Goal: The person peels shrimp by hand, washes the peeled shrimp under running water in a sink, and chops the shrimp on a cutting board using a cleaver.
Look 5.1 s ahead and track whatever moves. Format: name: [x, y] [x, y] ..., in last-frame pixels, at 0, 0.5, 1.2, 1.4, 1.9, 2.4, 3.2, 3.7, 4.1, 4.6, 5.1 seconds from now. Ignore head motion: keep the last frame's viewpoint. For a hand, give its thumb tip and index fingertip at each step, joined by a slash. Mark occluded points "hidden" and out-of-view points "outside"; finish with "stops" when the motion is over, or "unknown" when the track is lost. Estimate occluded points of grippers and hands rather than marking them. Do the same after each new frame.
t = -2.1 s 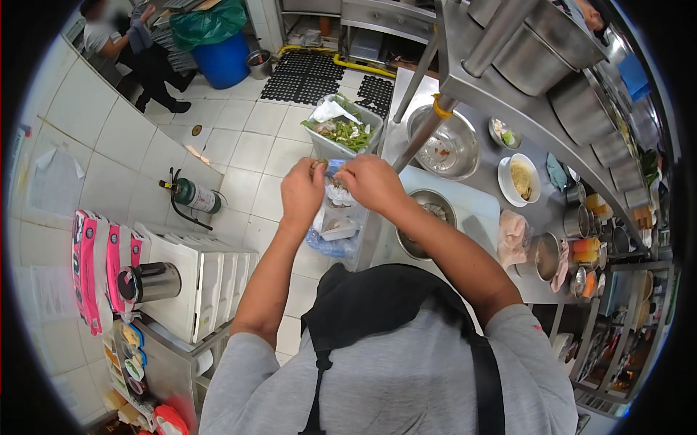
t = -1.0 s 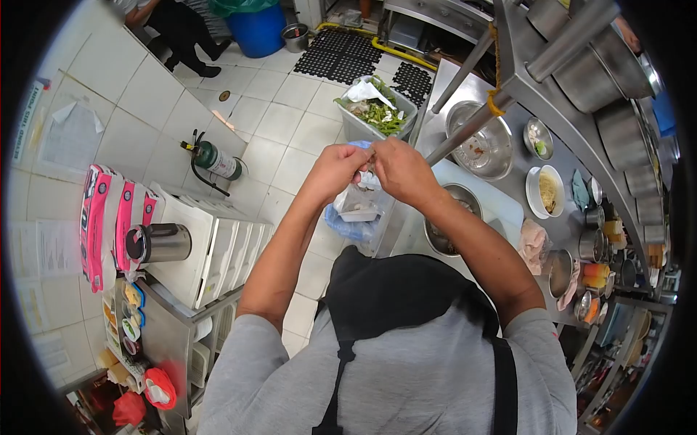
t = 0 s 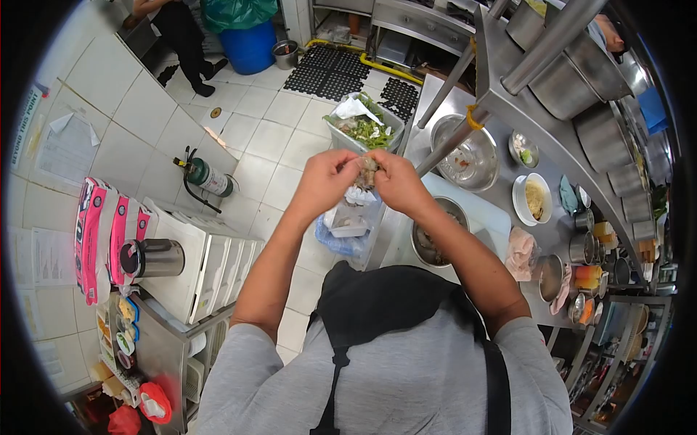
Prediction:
raw shrimp: [366, 170] [363, 155] [377, 163] [375, 160] [374, 159] [376, 162] [369, 170] [380, 176] [370, 172] [365, 175] [378, 171]
left hand: [361, 164]/[361, 167] [347, 157]/[355, 159] [364, 172]/[367, 177] [364, 168]/[368, 173] [361, 164]/[366, 170] [366, 170]/[371, 175] [359, 177]/[360, 190] [335, 174]/[339, 183] [371, 177]/[373, 169] [353, 176]/[354, 168] [373, 170]/[377, 166]
right hand: [375, 171]/[362, 159] [376, 159]/[374, 154] [375, 167]/[375, 160] [375, 167]/[371, 162] [382, 159]/[381, 151] [375, 162]/[375, 164] [375, 172]/[373, 161] [391, 173]/[388, 169] [382, 175]/[376, 172] [375, 176]/[373, 175] [382, 173]/[381, 172]

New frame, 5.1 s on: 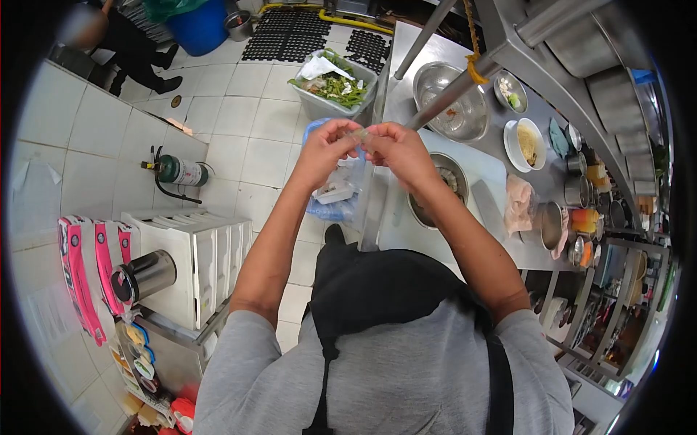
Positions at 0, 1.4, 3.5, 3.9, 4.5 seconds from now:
raw shrimp: [360, 136] [464, 186] hidden hidden hidden
left hand: [355, 136]/[358, 130] [383, 147]/[382, 141] unknown
right hand: [366, 138]/[365, 137] [463, 191]/[467, 175] unknown

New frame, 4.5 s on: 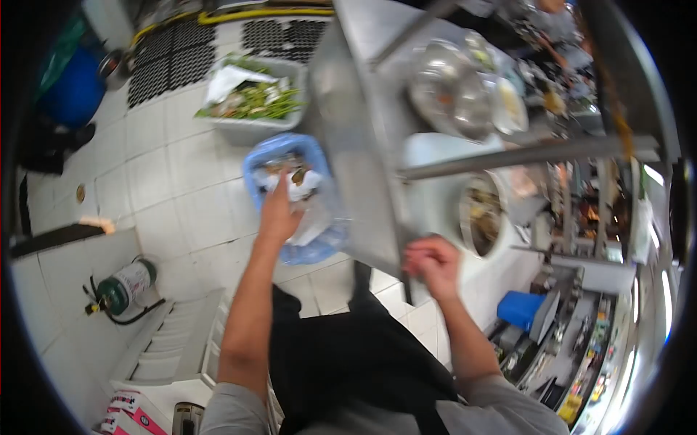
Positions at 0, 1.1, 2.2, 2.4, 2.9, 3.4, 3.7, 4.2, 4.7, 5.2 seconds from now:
raw shrimp: hidden [495, 216] [383, 218] [388, 215] [439, 242] [441, 230] [441, 222] [442, 209] [454, 208] [446, 231]
left hand: [295, 201]/[282, 175] [467, 252]/[456, 227] [361, 215]/[341, 226] [381, 212]/[377, 226] [445, 220]/[442, 244] [469, 211]/[443, 232] [486, 217]/[449, 238] [451, 217]/[444, 222] [445, 228]/[441, 235] [408, 228]/[408, 242]
right hand: [416, 258]/[413, 248] [501, 224]/[503, 210] [420, 241]/[415, 216] [416, 241]/[406, 200] [456, 239]/[439, 226] [483, 216]/[460, 221] [456, 215]/[436, 215] [452, 197]/[432, 186] [472, 203]/[446, 186] [493, 235]/[487, 226]

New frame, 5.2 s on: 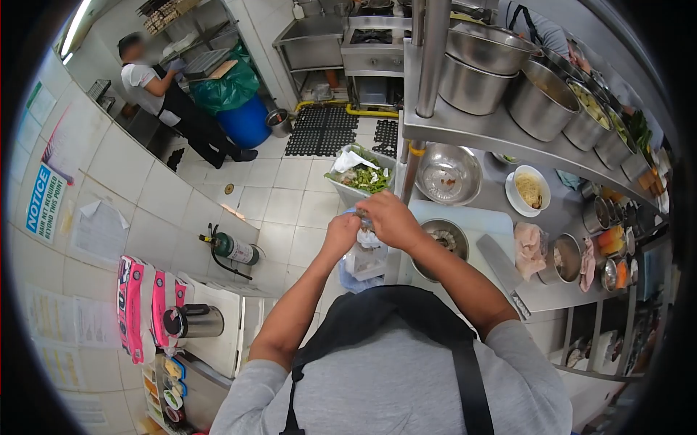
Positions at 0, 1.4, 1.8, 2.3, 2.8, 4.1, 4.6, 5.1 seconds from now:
raw shrimp: hidden hidden [438, 231] [400, 228] [360, 219] [350, 219] [355, 205] [346, 193]
left hand: [355, 217]/[357, 227] [393, 237]/[394, 224] [430, 239]/[432, 232] [398, 223]/[399, 222] [352, 216]/[350, 217] [348, 205]/[349, 215] [345, 203]/[347, 208] [343, 198]/[347, 197]
right hand: [371, 213]/[361, 204] [434, 253]/[433, 238] [439, 238]/[440, 224] [403, 213]/[406, 217] [359, 209]/[360, 222] [353, 211]/[354, 209] [360, 195]/[355, 195] [354, 195]/[349, 184]

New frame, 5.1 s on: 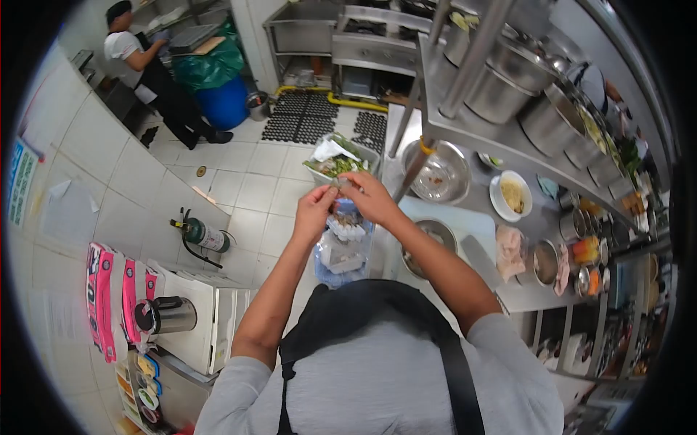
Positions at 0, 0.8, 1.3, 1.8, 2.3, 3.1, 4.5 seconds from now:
small steel bowl of shrimp: [429, 249] [429, 249] [429, 249] [428, 250] [459, 281] [467, 375] [273, 224]
raw shrimp: [339, 185] [341, 201] [414, 231] hidden hidden hidden hidden
left hand: [335, 190]/[339, 189] [336, 203]/[339, 210] [342, 216]/[340, 210] [396, 237]/[401, 226] [367, 243]/[357, 226] [372, 253]/[363, 233] [209, 254]/[207, 245]
right hand: [348, 188]/[343, 176] [338, 198]/[336, 188] [409, 236]/[410, 224] [452, 260]/[461, 253] [475, 294]/[478, 289] [474, 392]/[478, 389] [296, 230]/[297, 222]

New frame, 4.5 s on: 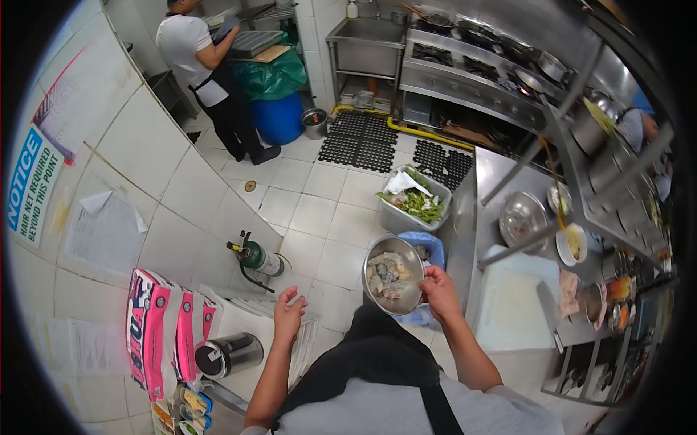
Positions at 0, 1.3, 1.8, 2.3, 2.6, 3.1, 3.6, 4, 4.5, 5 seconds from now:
small steel bowl of shrimp: [394, 275] [369, 59] [381, 46] [385, 15] [393, 10] [388, 7] [378, 8] [367, 9] stops
left hand: [303, 299]/[297, 287] [291, 122]/[292, 126] [340, 68]/[341, 73] [360, 31]/[361, 35] [371, 20]/[372, 23] [379, 20]/[380, 21] [374, 12]/[376, 12] [363, 15]/[367, 21] stops
right hand: [419, 283]/[419, 274] [393, 76]/[393, 74] [396, 63]/[397, 62] [395, 30]/[397, 29] [402, 23]/[404, 22] [398, 17]/[399, 17] [389, 17]/[391, 18] [375, 9]/[378, 8] [371, 20]/[373, 20] [372, 21]/[372, 21]

